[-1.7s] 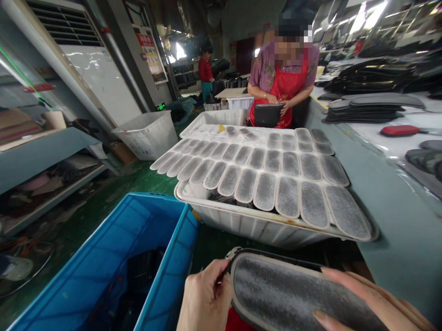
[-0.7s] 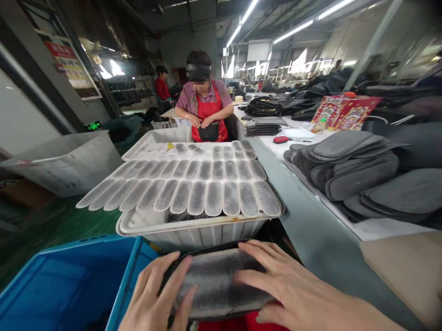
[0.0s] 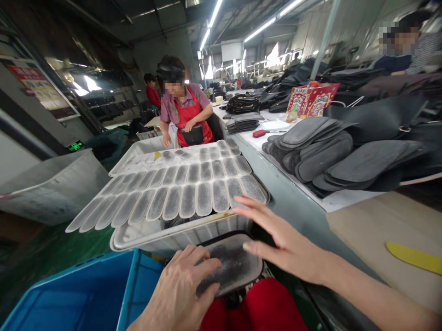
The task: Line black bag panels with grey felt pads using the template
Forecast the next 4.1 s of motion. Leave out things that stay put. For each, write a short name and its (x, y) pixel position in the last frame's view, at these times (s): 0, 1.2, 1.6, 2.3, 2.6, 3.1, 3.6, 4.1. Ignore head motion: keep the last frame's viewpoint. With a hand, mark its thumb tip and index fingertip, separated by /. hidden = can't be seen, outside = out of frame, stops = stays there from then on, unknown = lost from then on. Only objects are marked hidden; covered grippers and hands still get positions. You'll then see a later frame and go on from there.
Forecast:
black bag panel with grey felt pad: (222, 265) (218, 272) (218, 273) (217, 272) (216, 270) (217, 273) (215, 274) (214, 276)
left hand: (211, 282)/(225, 270) (249, 280)/(260, 265) (251, 280)/(258, 267) (248, 276)/(257, 262) (249, 274)/(254, 264) (250, 274)/(256, 268) (255, 277)/(252, 270) (252, 278)/(251, 262)
right hand: (247, 249)/(234, 215) (268, 252)/(252, 238) (268, 253)/(252, 239) (269, 252)/(254, 240) (266, 249)/(253, 237) (260, 240)/(264, 248) (271, 283)/(263, 290) (258, 279)/(262, 288)

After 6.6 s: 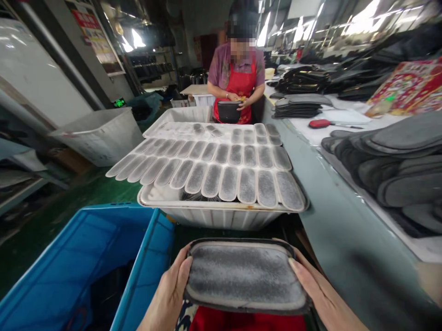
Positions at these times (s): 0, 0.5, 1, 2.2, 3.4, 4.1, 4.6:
black bag panel with grey felt pad: (243, 275) (241, 279) (247, 278) (246, 275) (251, 275) (232, 274) (236, 274)
left hand: (193, 256)/(195, 245) (190, 256)/(194, 244) (186, 251)/(202, 240) (225, 295)/(193, 237) (226, 283)/(196, 231) (212, 303)/(187, 247) (203, 289)/(192, 245)
right hand: (298, 278)/(281, 248) (298, 263)/(278, 240) (297, 260)/(275, 243) (263, 297)/(307, 256) (291, 293)/(302, 260) (243, 300)/(248, 227) (257, 302)/(241, 228)

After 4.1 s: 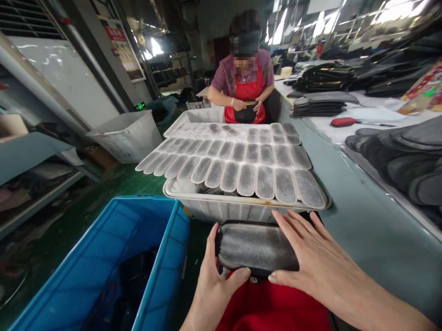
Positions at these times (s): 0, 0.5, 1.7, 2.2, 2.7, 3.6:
black bag panel with grey felt pad: (259, 248) (262, 250) (272, 248) (272, 257) (271, 258) (281, 266)
left hand: (245, 266)/(217, 226) (236, 256)/(220, 225) (237, 214)/(245, 224) (240, 229)/(248, 231) (258, 221)/(250, 230) (272, 236)/(257, 246)
right hand: (269, 271)/(272, 212) (281, 274)/(264, 214) (271, 218)/(264, 224) (271, 234)/(264, 233) (282, 238)/(264, 237) (304, 242)/(317, 257)

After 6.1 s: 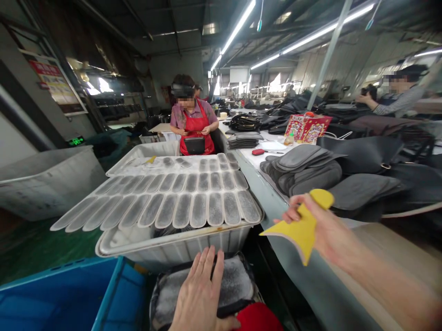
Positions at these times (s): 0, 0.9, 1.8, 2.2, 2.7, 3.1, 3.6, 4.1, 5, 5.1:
black bag panel with grey felt pad: (204, 292) (211, 274) (200, 295) (200, 295) (207, 292) (205, 288) stops
yellow forked template tool: hidden (247, 242) (269, 300) (269, 280) (267, 306) (263, 298) (261, 262) (292, 280) (262, 272) (262, 272)
left hand: (226, 319)/(223, 252) (201, 271)/(219, 243) unknown

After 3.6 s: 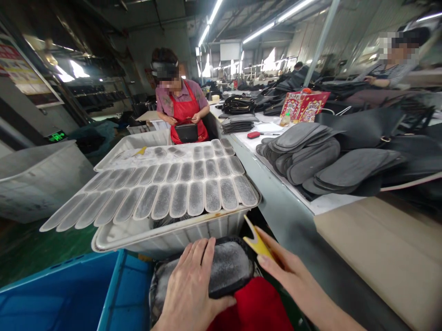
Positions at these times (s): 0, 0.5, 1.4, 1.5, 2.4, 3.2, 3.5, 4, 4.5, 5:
yellow forked template tool: (260, 245) (292, 259) (261, 255) (261, 255) (268, 291) (263, 282) (257, 276) (279, 258) (269, 260) (253, 242)
left hand: (225, 294)/(214, 239) (228, 299)/(214, 240) (247, 271)/(239, 237) (246, 270)/(239, 237) (248, 275)/(240, 238) (247, 271)/(242, 234) (249, 257)/(241, 233) (254, 291)/(231, 235) (252, 285)/(236, 234) (257, 278)/(238, 236)
right hand: (260, 262)/(256, 230) (266, 262)/(266, 249) (247, 267)/(255, 283) (246, 267)/(255, 281) (274, 307)/(264, 263) (263, 299)/(255, 257) (256, 290)/(249, 252) (270, 260)/(257, 244) (255, 252)/(242, 246) (248, 248)/(243, 234)

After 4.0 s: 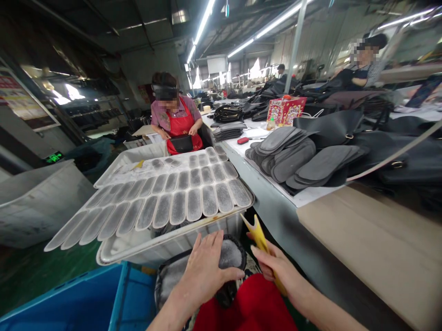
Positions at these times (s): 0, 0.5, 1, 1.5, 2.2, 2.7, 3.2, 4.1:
black bag panel with grey felt pad: (200, 273) (202, 275) (203, 266) (178, 279) (186, 270) (189, 266) (194, 265) (176, 272)
yellow forked template tool: (262, 245) (256, 248) (244, 236) (175, 261) (158, 239) (151, 251) (153, 252) hidden
left hand: (243, 275)/(224, 232) (243, 271)/(228, 231) (242, 260)/(228, 231) (156, 282)/(180, 262) unknown
right hand: (253, 245)/(246, 236) (243, 242)/(235, 241) (239, 241)/(235, 231) (210, 240)/(196, 211) (142, 216)/(151, 226) (127, 235)/(141, 244) (129, 234)/(145, 245) unknown

